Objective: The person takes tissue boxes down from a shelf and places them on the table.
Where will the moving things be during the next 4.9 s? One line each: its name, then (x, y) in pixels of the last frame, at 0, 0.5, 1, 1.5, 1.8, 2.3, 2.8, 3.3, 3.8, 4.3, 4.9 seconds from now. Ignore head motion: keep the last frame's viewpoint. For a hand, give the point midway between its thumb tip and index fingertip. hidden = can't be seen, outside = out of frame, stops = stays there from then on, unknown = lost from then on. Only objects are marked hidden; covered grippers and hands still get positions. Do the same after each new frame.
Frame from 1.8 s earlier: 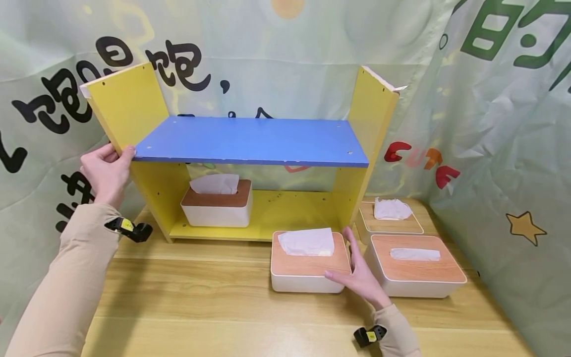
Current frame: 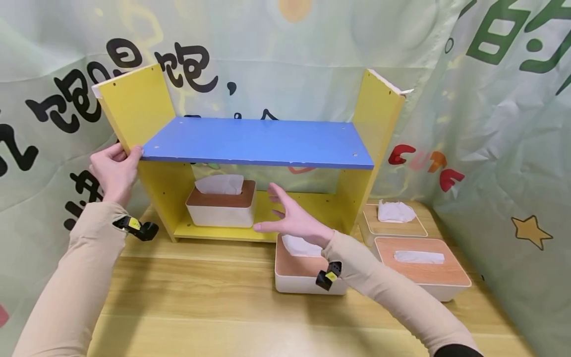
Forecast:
right hand: (267, 204) (250, 185) (249, 191) (251, 197) (249, 196) unknown

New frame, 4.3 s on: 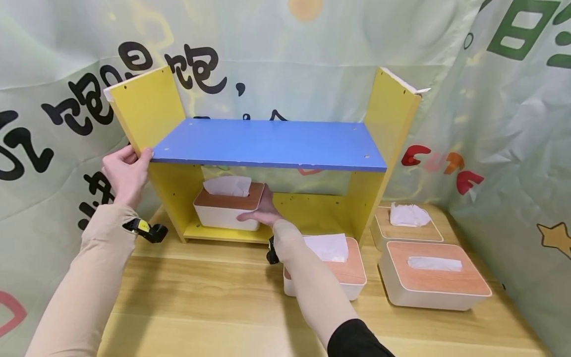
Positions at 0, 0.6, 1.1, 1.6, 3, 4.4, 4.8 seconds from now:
white tissue box with wooden lid: (229, 206) (225, 202) (225, 201) (224, 201) (221, 221) (217, 254) (219, 259)
right hand: (255, 199) (248, 194) (249, 190) (248, 191) (255, 212) (251, 250) (251, 255)

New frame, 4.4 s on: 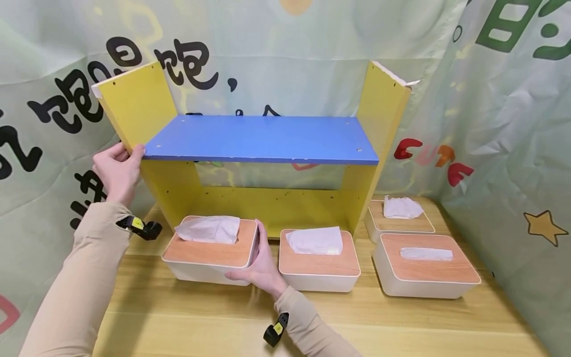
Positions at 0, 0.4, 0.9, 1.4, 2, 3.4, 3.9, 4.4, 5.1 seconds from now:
white tissue box with wooden lid: (211, 250) (214, 255) stops
right hand: (245, 246) (246, 251) (247, 254) (249, 257) (252, 254) stops

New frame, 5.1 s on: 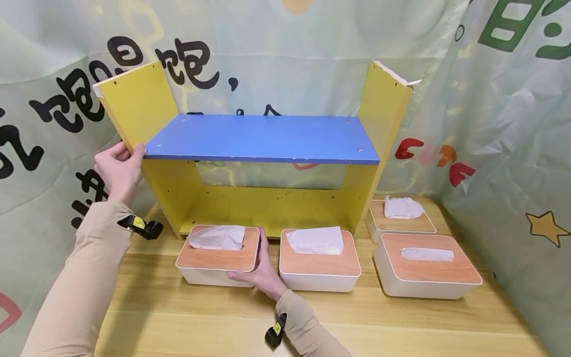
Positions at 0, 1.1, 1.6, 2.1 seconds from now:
left hand: (139, 142) (140, 141) (139, 143) (147, 156)
right hand: (251, 250) (252, 244) (258, 236) (277, 229)

